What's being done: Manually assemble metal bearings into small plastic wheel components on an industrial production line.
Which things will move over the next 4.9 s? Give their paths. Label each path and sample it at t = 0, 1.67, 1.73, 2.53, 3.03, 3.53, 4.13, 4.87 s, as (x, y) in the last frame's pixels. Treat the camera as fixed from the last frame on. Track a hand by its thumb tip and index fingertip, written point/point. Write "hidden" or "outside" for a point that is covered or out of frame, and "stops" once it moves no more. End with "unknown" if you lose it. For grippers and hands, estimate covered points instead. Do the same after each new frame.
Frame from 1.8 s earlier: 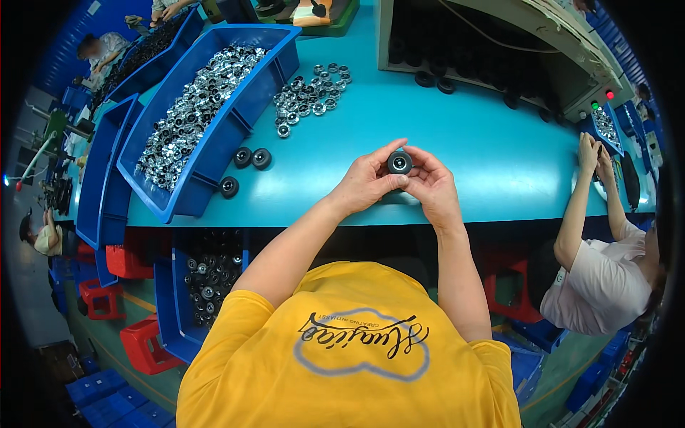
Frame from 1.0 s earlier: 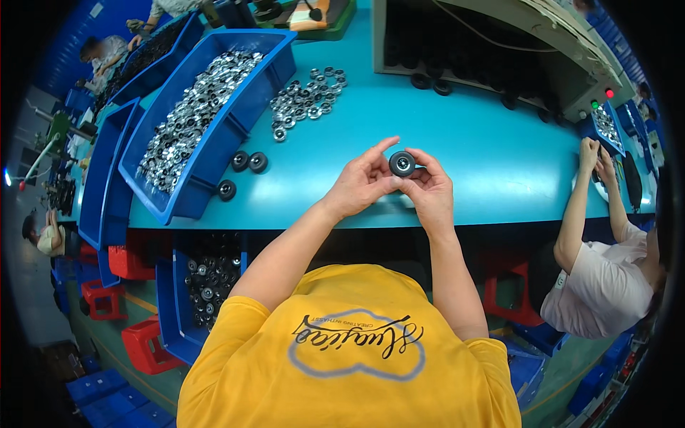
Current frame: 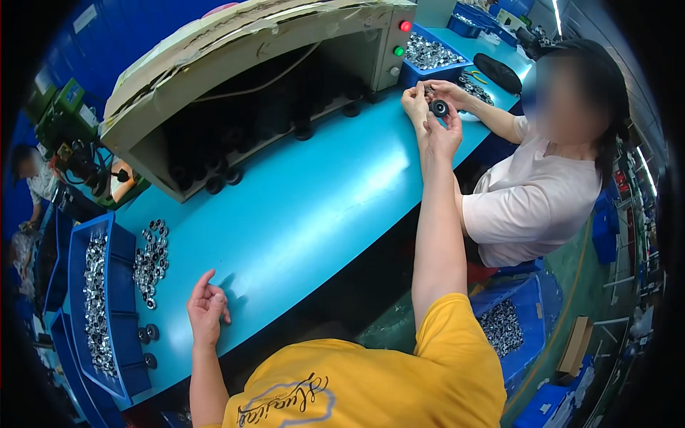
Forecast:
right hand: (426, 112)/(443, 104) (432, 103)/(447, 101) (433, 102)/(446, 100) (456, 108)/(448, 108) (441, 108)/(452, 106) stops

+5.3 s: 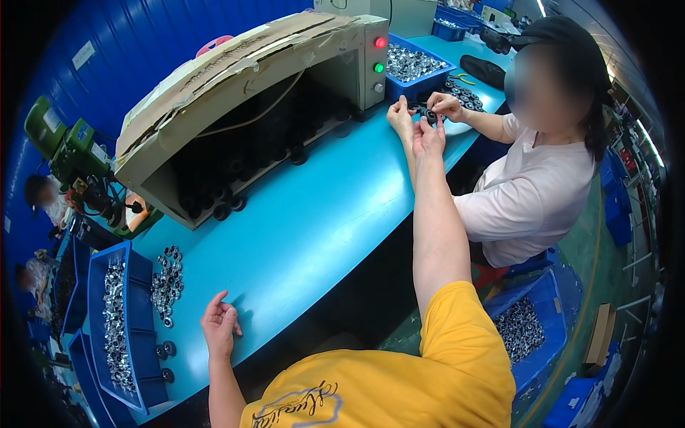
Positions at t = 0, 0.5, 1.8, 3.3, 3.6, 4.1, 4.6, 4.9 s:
black wheel with metal bearing: (430, 117) (430, 117) (430, 116) (181, 249) (186, 260) (191, 258) stops
right hand: (421, 118)/(435, 113) (421, 118)/(434, 113) (421, 118)/(435, 113) (183, 264)/(182, 238) (187, 274)/(187, 251) stops

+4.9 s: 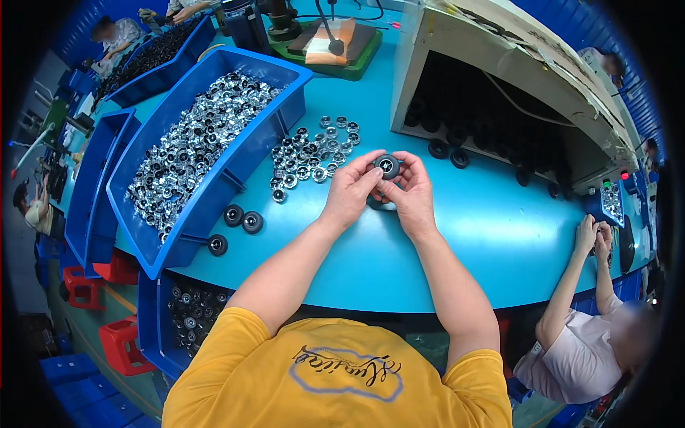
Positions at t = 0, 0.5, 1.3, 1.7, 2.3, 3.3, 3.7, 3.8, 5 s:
black wheel with metal bearing: (386, 166) (387, 167) (389, 166) (389, 166) (386, 167) (378, 166) (362, 164) (351, 163) (413, 235)
left hand: (379, 172)/(384, 154) (381, 174)/(385, 154) (389, 182)/(384, 154) (389, 183)/(385, 155) (392, 180)/(385, 158) (362, 159)/(386, 163) (353, 154)/(371, 152) (351, 155)/(365, 150) (406, 251)/(425, 223)
right hand: (376, 181)/(392, 157) (376, 181)/(391, 158) (382, 178)/(391, 157) (381, 178)/(391, 157) (380, 180)/(392, 157) (377, 185)/(386, 158) (377, 168)/(388, 150) (382, 164)/(390, 150) (406, 238)/(405, 206)

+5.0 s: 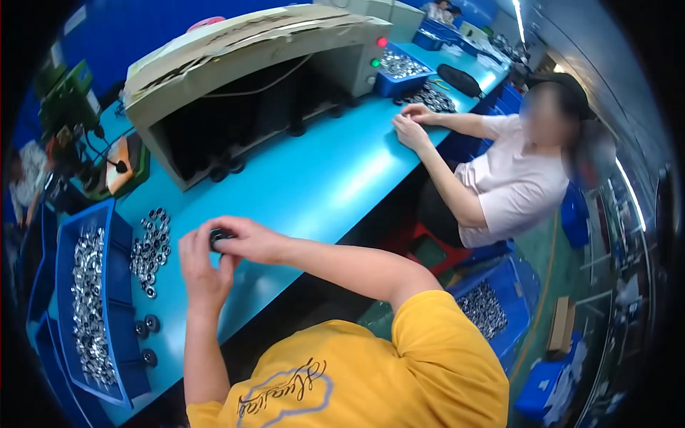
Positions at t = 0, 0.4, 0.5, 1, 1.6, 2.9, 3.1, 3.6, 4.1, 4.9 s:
black wheel with metal bearing: (221, 238) (336, 157) (292, 173) hidden hidden hidden hidden hidden hidden hidden
black wheel with metal bearing: (152, 323) (152, 323) (152, 323) (163, 311) hidden hidden hidden hidden hidden hidden
black wheel with metal bearing: (149, 357) (149, 357) (149, 357) (139, 325) hidden hidden hidden hidden hidden hidden
handful of black rubber tires: hidden hidden hidden hidden hidden hidden hidden hidden (251, 137) (267, 170)
left hand: (226, 250)/(211, 224) (262, 270)/(261, 254) (263, 278)/(263, 264) (163, 326)/(139, 312) (161, 357)/(149, 344) (260, 259)/(261, 247) (264, 261)/(264, 249) (278, 255)/(278, 248) (274, 253)/(275, 247) (266, 246)/(269, 239)
right hand: (219, 244)/(207, 226) (331, 159)/(332, 153) (293, 178)/(293, 169) (170, 313)/(151, 295) (174, 352)/(162, 338) (295, 254)/(292, 251) (284, 249)/(278, 242) (209, 129)/(214, 114) (239, 145)/(245, 132) (269, 166)/(271, 158)

